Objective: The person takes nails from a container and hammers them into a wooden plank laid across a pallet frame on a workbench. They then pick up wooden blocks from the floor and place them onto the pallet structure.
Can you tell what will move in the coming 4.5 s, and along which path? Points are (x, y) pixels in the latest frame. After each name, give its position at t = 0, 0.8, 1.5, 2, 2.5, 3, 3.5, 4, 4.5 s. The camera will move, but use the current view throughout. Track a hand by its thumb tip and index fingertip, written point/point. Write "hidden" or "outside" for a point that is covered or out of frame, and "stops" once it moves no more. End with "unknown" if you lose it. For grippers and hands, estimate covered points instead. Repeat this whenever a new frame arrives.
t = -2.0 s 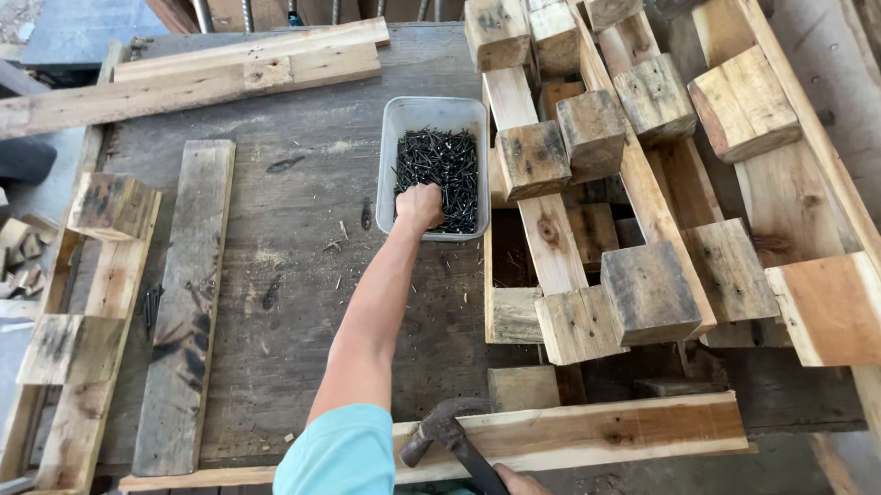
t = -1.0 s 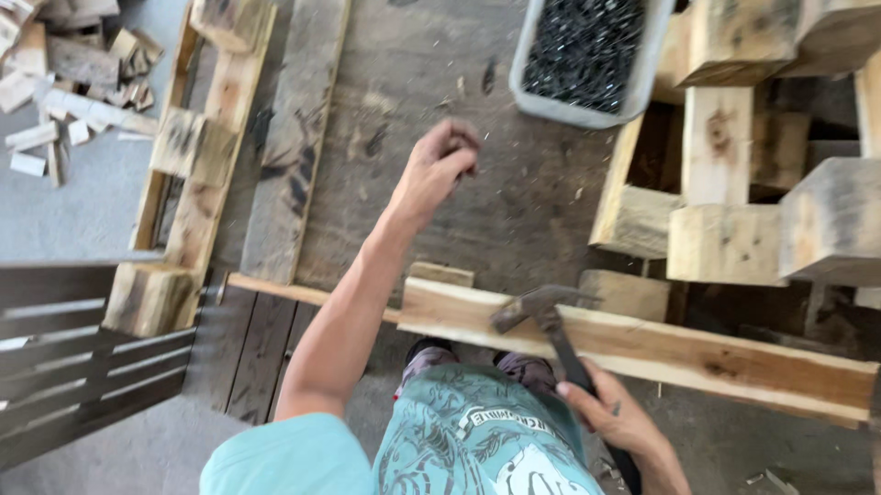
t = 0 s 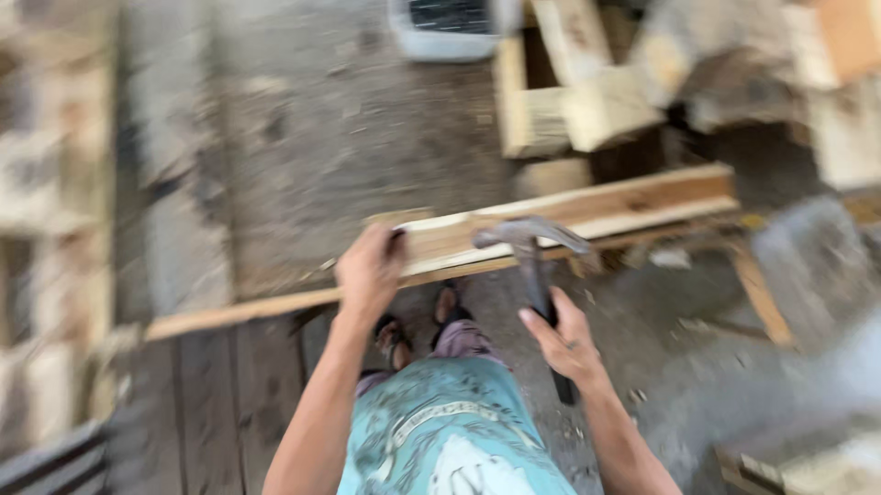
claw hammer with dark handle: (537, 282) (594, 224) (413, 168) (455, 126) (548, 220) (558, 218) (726, 177) (699, 160) (698, 278)
two-tone wooden plank: (571, 217) (567, 215) (572, 208) (570, 203) (557, 213) (566, 205) (542, 213) (545, 207) (555, 201)
small bunch of dark nails: (396, 237) (396, 214) (394, 210) (387, 214) (385, 213) (397, 207) hidden hidden hidden
left hand: (402, 239)/(398, 233) (402, 217)/(397, 212) (400, 213)/(396, 207) (390, 220)/(384, 221) (393, 214)/(387, 215) (406, 206)/(396, 213) (493, 193)/(491, 194) (499, 193)/(496, 191) (506, 185)/(505, 181)
right hand: (526, 310)/(538, 306) (575, 247)/(595, 248) (433, 183)/(449, 184) (468, 161)/(489, 156) (546, 251)/(568, 245) (550, 249)/(562, 245) (707, 201)/(728, 203) (690, 181)/(710, 173) (694, 218)/(690, 227)

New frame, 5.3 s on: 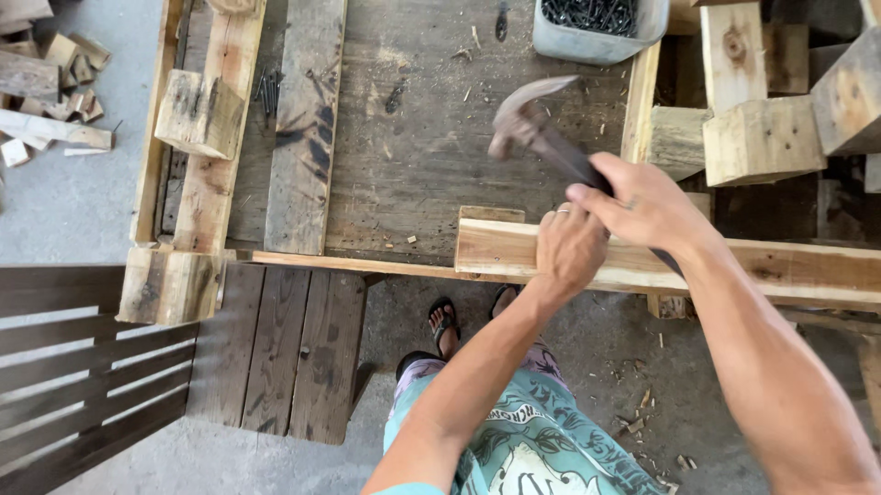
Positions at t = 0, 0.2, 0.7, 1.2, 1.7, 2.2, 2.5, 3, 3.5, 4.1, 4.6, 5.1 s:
claw hammer with dark handle: (567, 158) (677, 193) (643, 285) (580, 282) (775, 430) (800, 389) (555, 294) (580, 287) (625, 290) (605, 388) (726, 448) (806, 443)
two-tone wooden plank: (674, 264) (667, 263) (667, 263) (667, 263) (664, 263) (667, 262) (660, 258) (662, 259) (660, 261) (626, 265) (618, 259) (656, 269)
small bunch of dark nails: hidden (525, 220) (504, 228) (505, 231) (471, 215) hidden hidden hidden hidden hidden hidden hidden
left hand: (603, 225)/(602, 210) (538, 225)/(537, 216) (504, 228)/(503, 222) (507, 237)/(506, 230) (477, 216)/(480, 202) (474, 212)/(479, 203) (475, 211)/(481, 202) (474, 209)/(481, 198) (472, 208)/(480, 199) (441, 204)/(436, 205) (700, 295)/(719, 236) (729, 314)/(730, 234)
right hand: (577, 194)/(596, 188) (661, 244)/(657, 231) (622, 323)/(624, 304) (569, 318)/(588, 304) outside/(820, 416) (739, 391)/(749, 362) (554, 322)/(572, 316) (552, 311)/(576, 303) (579, 308)/(601, 305) (588, 415)/(605, 401) (709, 465)/(716, 471) (784, 460)/(785, 467)

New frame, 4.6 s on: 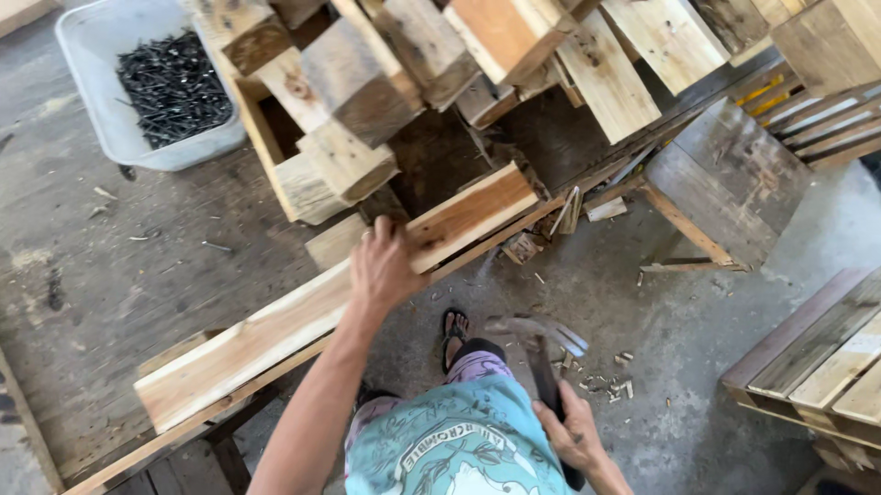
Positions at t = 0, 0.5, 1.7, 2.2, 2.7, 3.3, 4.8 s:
claw hammer with dark handle: (544, 378) (597, 327) (503, 169) (599, 200) (601, 288) (603, 287) (563, 189)
two-tone wooden plank: (344, 293) (364, 287) (360, 292) (363, 286) (363, 286) (363, 286) (352, 291)
left hand: (427, 277)/(405, 223) (443, 285)/(403, 220) (458, 265)/(423, 216) (432, 214)/(404, 196) (471, 202)/(476, 190) (493, 186)/(489, 176) (459, 250)/(446, 200)
right hand: (537, 404)/(548, 403) (589, 354)/(596, 357) (527, 196)/(531, 172) (587, 232)/(601, 227) (589, 317)/(594, 320) (591, 314)/(597, 317) (605, 219)/(613, 203)

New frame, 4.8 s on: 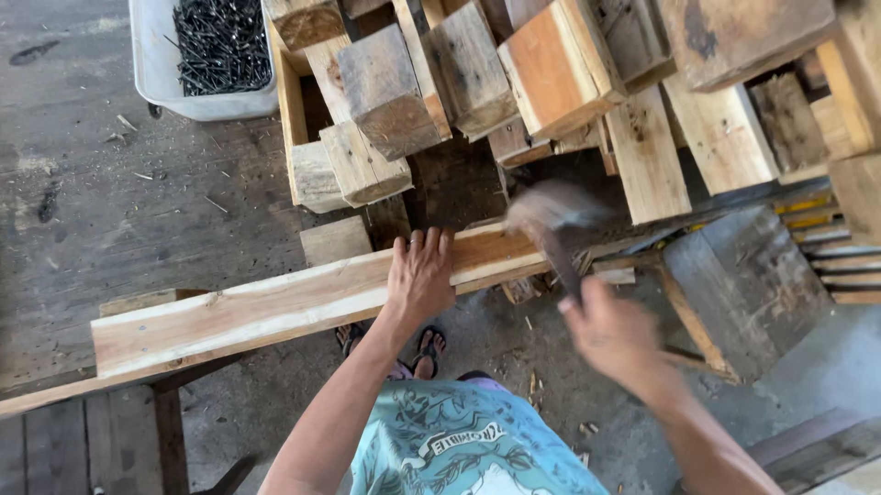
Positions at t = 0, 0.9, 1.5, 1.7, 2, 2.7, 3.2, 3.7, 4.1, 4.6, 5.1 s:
claw hammer with dark handle: (560, 258) (774, 374) (810, 345) (551, 280) (802, 340) (573, 304) (618, 334) (506, 403) (456, 441) (490, 454) (496, 422)
two-tone wooden plank: (324, 296) (323, 295) (323, 293) (321, 293) (321, 295) (326, 289) (349, 287) stops
square wooden block: (336, 241) (336, 241) (336, 241) (336, 241) (336, 241) (336, 241) (336, 241) (332, 247) (332, 262) stops
left hand: (443, 284)/(445, 232) (441, 283)/(445, 236) (441, 281)/(444, 238) (438, 276)/(442, 237) (439, 275)/(443, 234) (446, 277)/(449, 231) (431, 265)/(407, 213) (324, 255)/(325, 236) (321, 296)/(333, 252) (250, 320)/(232, 298) (271, 308)/(265, 298)
right hand: (592, 303)/(606, 288) (746, 381)/(749, 355) (771, 401)/(781, 369) (573, 333)/(595, 320) (713, 358)/(711, 336) (557, 343)/(567, 353) (572, 359)/(577, 356) (479, 408)/(486, 409) (430, 442)/(437, 445) (466, 461)/(471, 468) (483, 440)/(489, 438)

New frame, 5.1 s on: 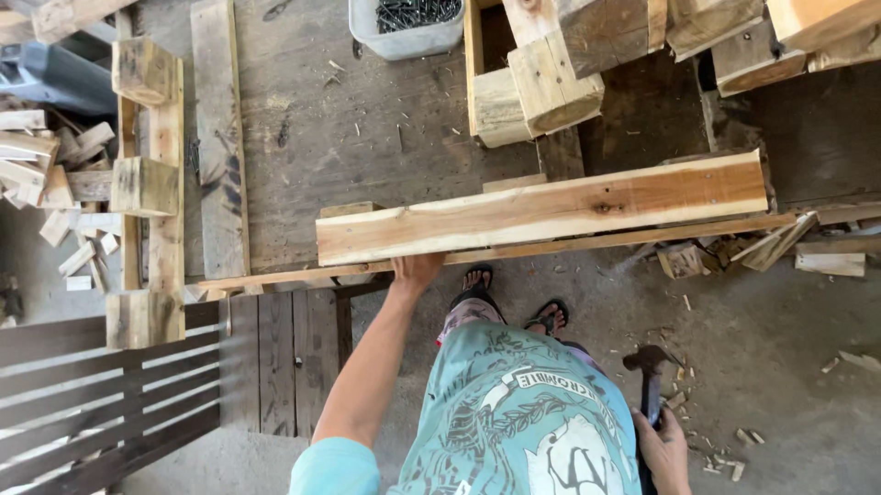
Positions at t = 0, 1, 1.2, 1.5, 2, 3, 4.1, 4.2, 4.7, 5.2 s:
claw hammer with dark handle: (651, 392) (666, 405) (669, 408) (670, 414) (667, 401) (622, 295) (601, 287) (612, 291) (668, 357) (617, 346)
two-tone wooden plank: (544, 212) (544, 212) (544, 212) (544, 212) (544, 212) (528, 213) (528, 213) (527, 212) (518, 214) (518, 214)
left hand: (444, 235)/(440, 226) (573, 282)/(562, 293) (624, 223)/(611, 220) (623, 215)/(609, 208) (468, 256)/(466, 266) (507, 252)/(497, 170) (502, 249)/(488, 176) (502, 250)/(489, 177) (508, 225)/(485, 142) (423, 5)/outside
right hand: (634, 406)/(640, 406) (650, 412)/(657, 407) (651, 414)/(659, 410) (652, 420)/(654, 424) (650, 405)/(648, 402) (618, 300)/(606, 296) (596, 291)/(582, 287) (605, 295)/(592, 290) (648, 360)/(648, 350) (622, 317)/(629, 317)

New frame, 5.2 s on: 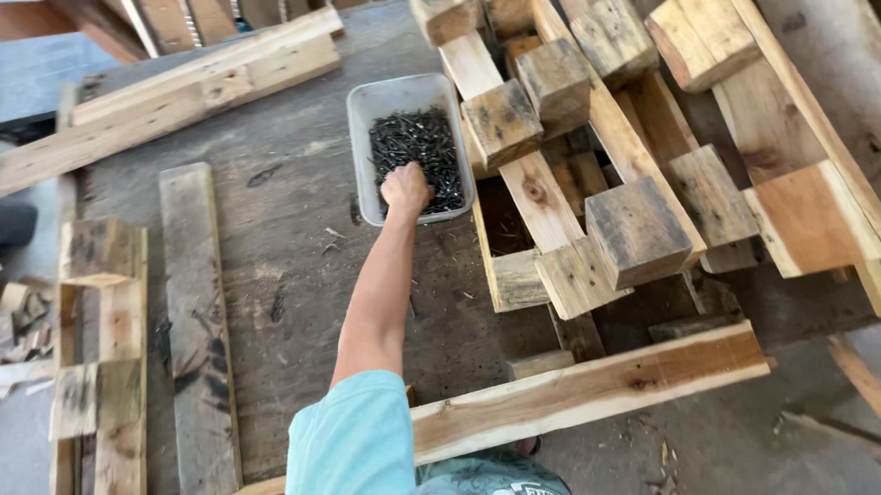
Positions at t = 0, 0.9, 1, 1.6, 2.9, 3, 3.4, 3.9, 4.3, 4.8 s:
claw hammer with dark handle: (647, 488) outside outside outside outside outside outside outside outside (642, 458)
small bunch of dark nails: hidden hidden hidden (422, 222) (543, 392) (538, 387) (559, 387) (557, 394) (558, 398) (560, 402)
left hand: (428, 185)/(416, 174) (434, 201)/(439, 193) (435, 200)/(438, 193) (429, 208)/(429, 206) (537, 402)/(541, 386) (535, 402)/(540, 380) (564, 397)/(559, 385) (566, 400)/(561, 388) (567, 404)/(562, 393) (567, 407)/(563, 400)
right hand: (645, 456)/(647, 451) (632, 487)/(636, 484) (630, 489)/(635, 486) outside outside outside outside outside outside (653, 488)/(674, 458)

